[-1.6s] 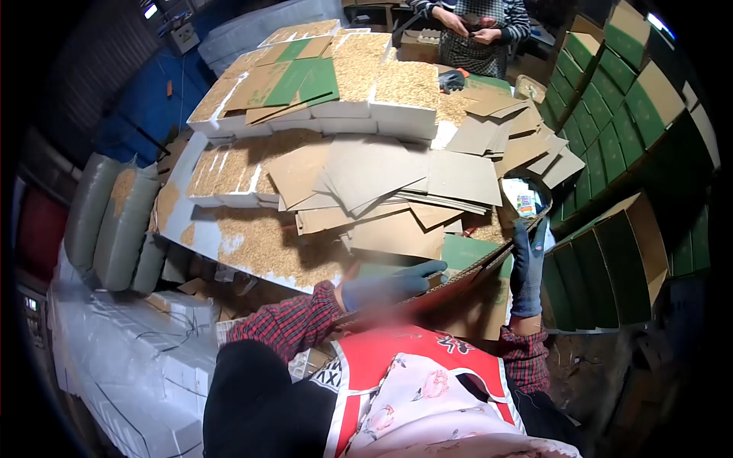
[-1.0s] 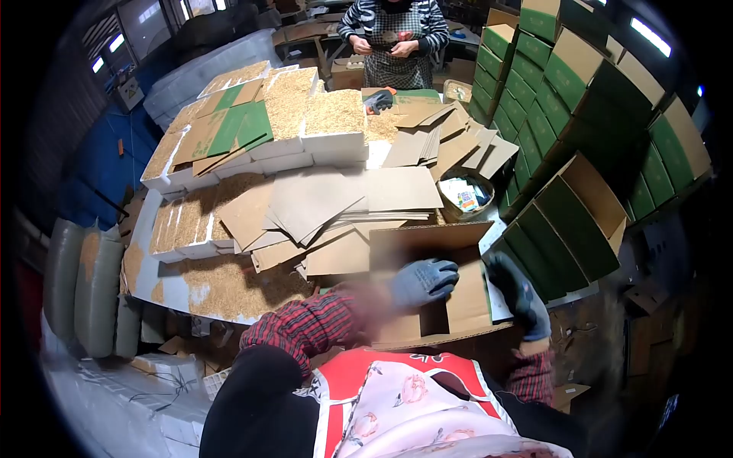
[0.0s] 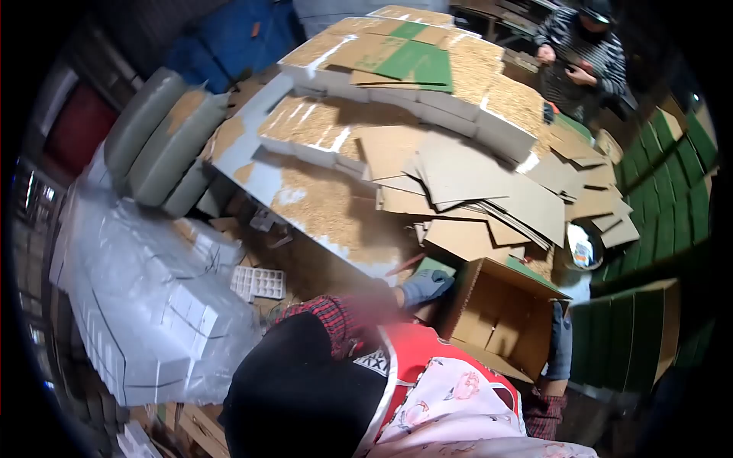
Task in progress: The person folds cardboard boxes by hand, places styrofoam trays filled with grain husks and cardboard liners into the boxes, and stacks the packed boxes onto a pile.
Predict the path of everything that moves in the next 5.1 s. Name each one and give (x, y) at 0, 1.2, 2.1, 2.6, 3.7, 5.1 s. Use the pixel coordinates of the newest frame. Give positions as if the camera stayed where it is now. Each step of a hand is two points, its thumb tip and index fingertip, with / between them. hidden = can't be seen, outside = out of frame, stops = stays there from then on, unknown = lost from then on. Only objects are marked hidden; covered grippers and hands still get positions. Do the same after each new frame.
green and brown cardboard box: (504, 321) (501, 312) (545, 347) (506, 312) (518, 315) (554, 341)
styrofoam tray of grain husks: (307, 124) (255, 149) (554, 310) (513, 315) (503, 317) hidden
cardboard liner sheet: (460, 174) (460, 174) (460, 174) (460, 174) (473, 172) (536, 323)
small printed card: hidden hidden hidden (593, 256) (505, 326) hidden
left hand: (450, 283)/(452, 280) (239, 176)/(239, 171) (467, 303)/(487, 281) (463, 311)/(452, 289) (454, 187)/(461, 175) (520, 287)/(523, 270)
right hand: (555, 305)/(555, 299) (553, 297)/(558, 289) (562, 302)/(549, 298) (573, 267)/(589, 258) (540, 331)/(560, 316) (575, 359)/(589, 341)

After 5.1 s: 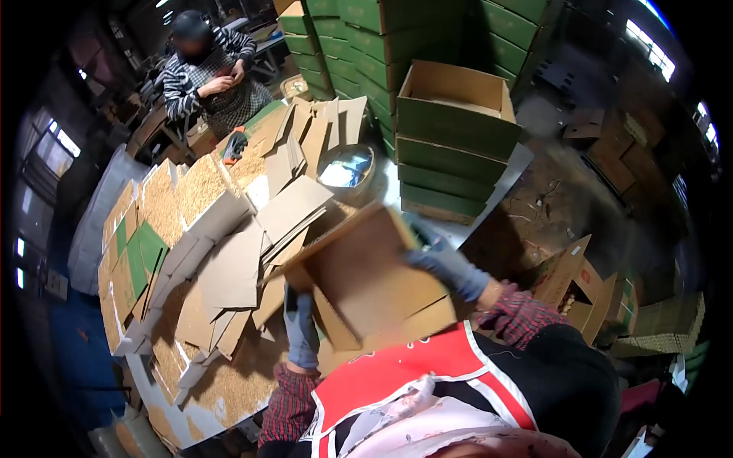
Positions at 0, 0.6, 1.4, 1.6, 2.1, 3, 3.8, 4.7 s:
green and brown cardboard box: (366, 281) (469, 89) (454, 88) stops
green and brown cardboard box: (349, 233) (349, 233) (325, 302) (307, 304) (308, 323) (336, 293) (348, 296) (339, 283)
styrofoam tray of grain husks: (172, 369) (172, 369) (172, 369) (172, 369) (172, 369) (172, 369) (172, 369) (169, 401)
cardboard liner sheet: (364, 273) (460, 66) hidden hidden hidden hidden hidden hidden
left hand: (305, 294)/(300, 278) (426, 143)/(403, 111) (351, 359)/(331, 334) (331, 368)/(314, 334) (294, 323)/(282, 294) (344, 284)/(354, 270) (288, 355)/(291, 353) (197, 416)/(188, 415)
right hand: (405, 254)/(408, 217) (523, 90)/(510, 92) (414, 258)/(405, 243) (420, 173)/(397, 180) (376, 226)/(370, 198) (402, 257)/(408, 223) (365, 242)/(368, 236) (343, 252)/(363, 239)

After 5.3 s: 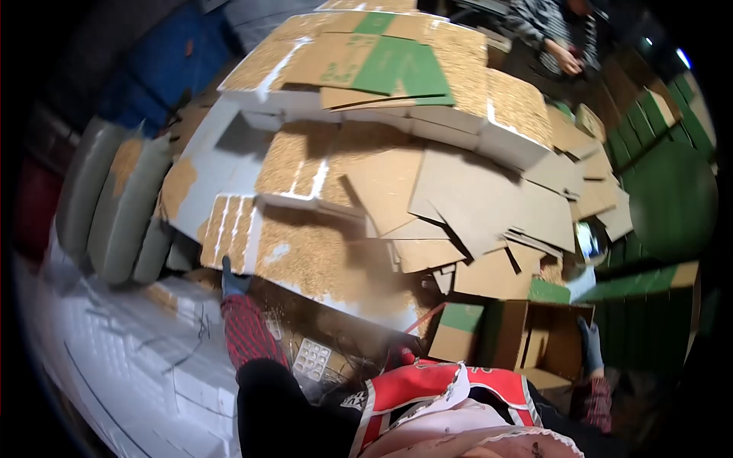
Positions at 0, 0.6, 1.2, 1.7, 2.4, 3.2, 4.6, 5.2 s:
green and brown cardboard box: (544, 341) (539, 340) (569, 345) (586, 352) (548, 343) (563, 349) (541, 343) hidden
styrofoam tray of grain husks: (230, 232) (306, 333) (632, 392) (620, 371) (616, 384) (616, 384) hidden hidden
cardboard liner sheet: (470, 200) (470, 200) (470, 200) (470, 200) (470, 200) (475, 203) (501, 328) hidden
small printed card: hidden hidden hidden hidden (588, 240) (572, 355) hidden hidden
left hand: (224, 257)/(237, 251) (269, 364)/(281, 342) (545, 393)/(556, 364) (553, 360)/(546, 338) (517, 354)/(516, 339) (490, 246)/(488, 228) (511, 333)/(503, 325) (688, 312)/(693, 274)
right hand: (580, 321)/(577, 321) (586, 315)/(576, 309) (583, 319)/(573, 308) (604, 321)/(584, 318) (600, 242)/(599, 237) (570, 367)/(580, 349) (564, 348)/(568, 326) unknown

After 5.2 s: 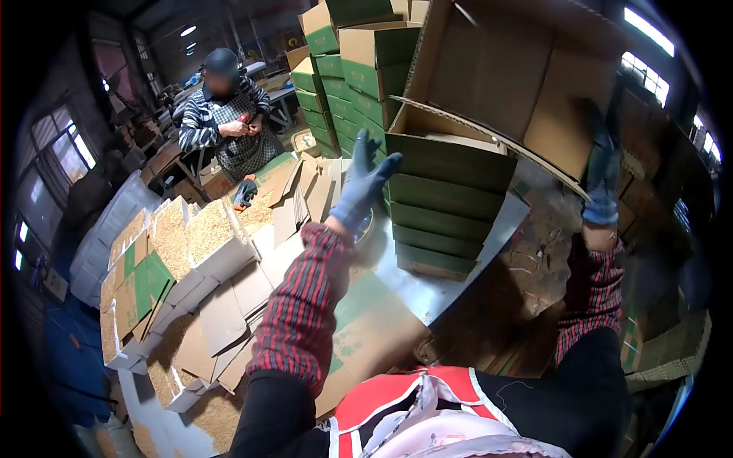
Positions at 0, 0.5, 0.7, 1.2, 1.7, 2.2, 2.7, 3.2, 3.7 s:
green and brown cardboard box: (515, 86) (454, 120) stops
green and brown cardboard box: (369, 332) (369, 332) (369, 332) (347, 339) (359, 322) (377, 315) (376, 310) (343, 304) (334, 303)
small printed card: hidden (343, 364) (343, 364) (343, 364) (321, 316) (346, 224) hidden hidden hidden
left hand: (396, 156)/(369, 133) (407, 201)/(378, 172) (376, 326)/(355, 299) (354, 396)/(334, 367) (324, 316)/(324, 309) (360, 221)/(354, 222) (363, 226)/(360, 217) (318, 386)/(323, 349) (321, 386)/(312, 350)
right hand: (592, 114)/(590, 97) (519, 144)/(508, 141) (514, 234)/(507, 228) (404, 322)/(400, 299) (409, 313)/(406, 296) (407, 324)/(408, 304) (409, 320)/(408, 298) (403, 262)/(395, 263) (382, 229)/(371, 246)

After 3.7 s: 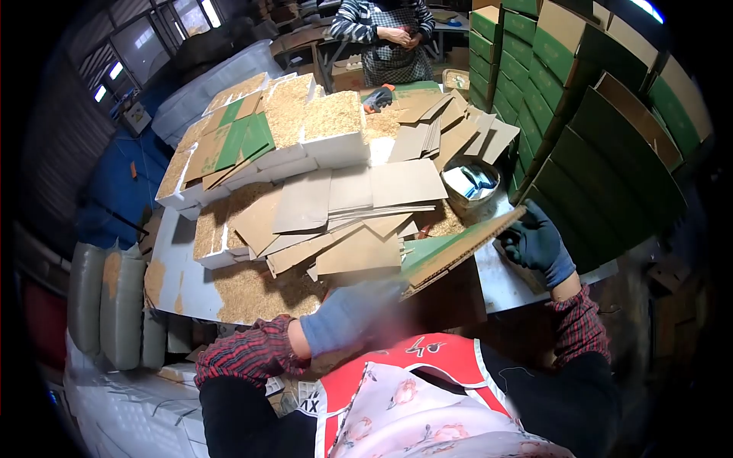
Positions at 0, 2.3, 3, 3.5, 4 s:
green and brown cardboard box: (452, 252) (398, 291) (381, 275) (455, 296) (391, 278)
styrofoam tray of grain husks: (218, 232) (211, 231) (187, 252) (378, 269) (430, 258)
left hand: (384, 324)/(401, 285) (203, 256)/(211, 257) (175, 281)/(190, 277) (300, 300)/(309, 280) (379, 277)/(364, 248)
right hand: (522, 207)/(503, 215) (451, 259)/(455, 256) (432, 233)/(441, 234) (446, 238)/(437, 243) (451, 222)/(449, 226)

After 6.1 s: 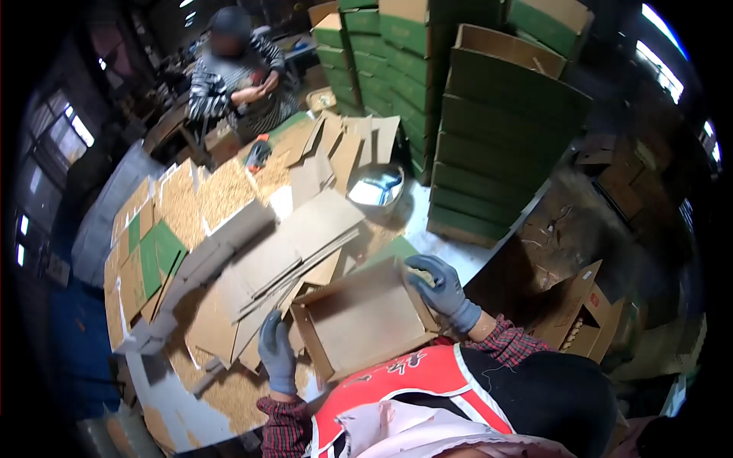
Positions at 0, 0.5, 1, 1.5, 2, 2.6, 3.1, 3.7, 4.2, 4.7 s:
green and brown cardboard box: (504, 126) (504, 126) (504, 126) (504, 126) (504, 126) (523, 111) (460, 123) stops
green and brown cardboard box: (515, 80) (515, 80) (515, 80) (515, 80) (515, 80) (534, 81) (467, 97) stops
green and brown cardboard box: (366, 318) (354, 321) (599, 94) (531, 44) (536, 46) (550, 62) (471, 60) stops
cardboard liner sheet: (369, 324) (350, 322) (581, 77) hidden hidden hidden hidden hidden hidden hidden
stack of green cardboard boxes: (479, 195) (479, 195) (479, 195) (479, 195) (479, 195) (492, 171) (446, 174) stops
pile of cardboard liner sheets: (281, 263) (281, 263) (281, 263) (281, 263) (281, 263) (281, 263) (281, 263) (281, 263) (214, 314) (209, 321)
left hand: (281, 327)/(280, 317) (330, 327)/(329, 322) (447, 152)/(425, 110) (482, 97)/(454, 62) (492, 52)/(453, 15) (532, 81)/(525, 43) (406, 307)/(388, 288) (230, 387)/(233, 378) (220, 338)/(232, 328) (248, 344)/(242, 332)
right hand: (409, 279)/(410, 261) (390, 309)/(395, 276) (655, 165)/(655, 140) (576, 74)/(560, 74) (566, 193)/(554, 181) (495, 189)/(471, 188) (472, 218)/(458, 229) (347, 280)/(336, 244) (308, 271)/(288, 242) (304, 307)/(270, 275)

